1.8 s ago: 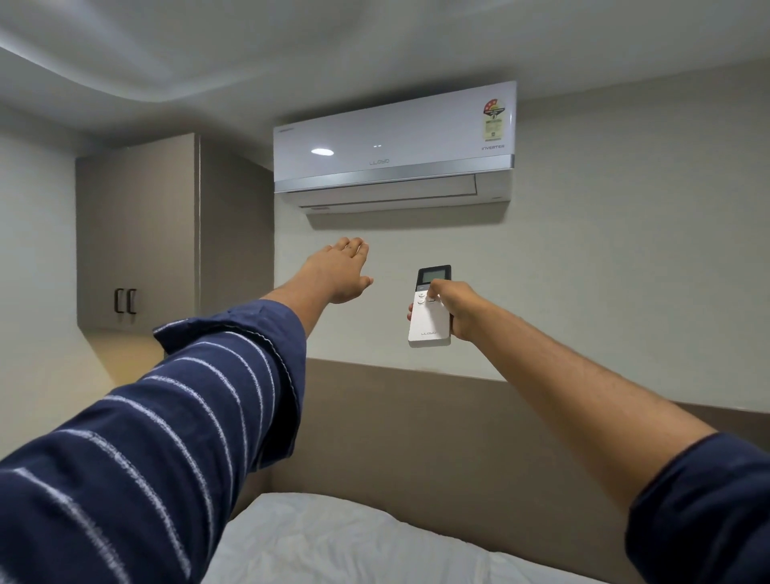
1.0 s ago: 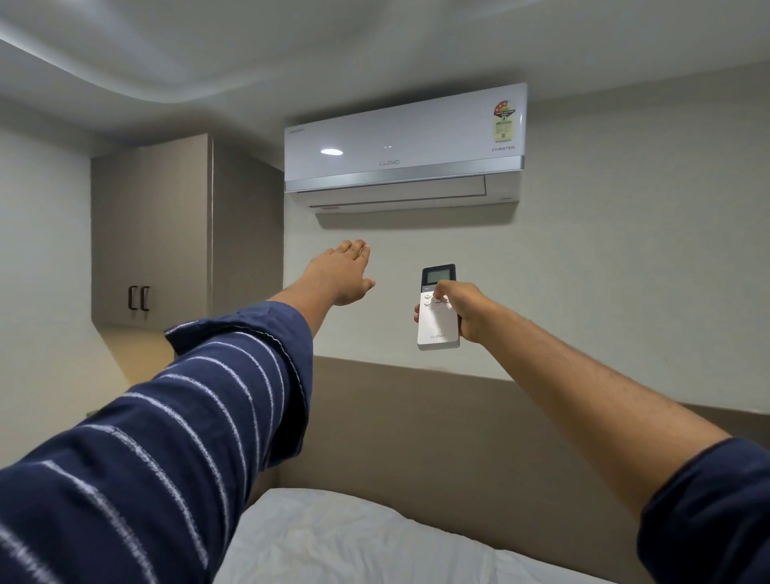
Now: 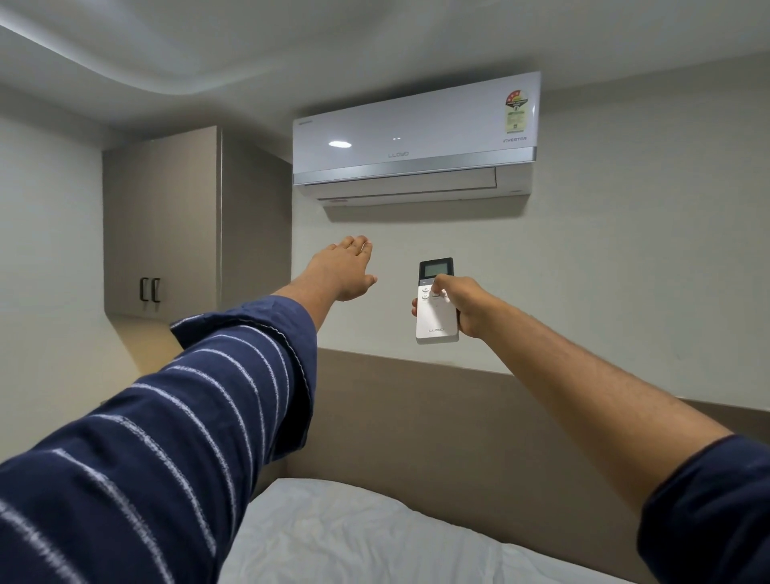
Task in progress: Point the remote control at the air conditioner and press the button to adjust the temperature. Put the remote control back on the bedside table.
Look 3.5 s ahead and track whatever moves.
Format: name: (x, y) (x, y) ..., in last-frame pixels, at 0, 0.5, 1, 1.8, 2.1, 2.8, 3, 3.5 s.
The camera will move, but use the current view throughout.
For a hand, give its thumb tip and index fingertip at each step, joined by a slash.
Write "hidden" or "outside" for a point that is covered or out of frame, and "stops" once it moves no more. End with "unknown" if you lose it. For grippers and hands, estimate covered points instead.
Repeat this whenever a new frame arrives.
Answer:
white remote control with black top: (437, 301) (441, 302) (442, 305) (443, 303) (445, 306) (583, 371) (701, 423) hidden
left hand: (372, 273)/(366, 237) (374, 274)/(369, 238) (375, 276)/(369, 240) (370, 276)/(365, 240) (375, 277)/(369, 242) (519, 337)/(512, 301) (615, 381)/(607, 340) outside
right hand: (437, 298)/(426, 294) (441, 299)/(431, 296) (442, 301)/(431, 296) (441, 301)/(430, 297) (443, 304)/(433, 299) (589, 370)/(574, 363) (711, 424)/(695, 412) unknown

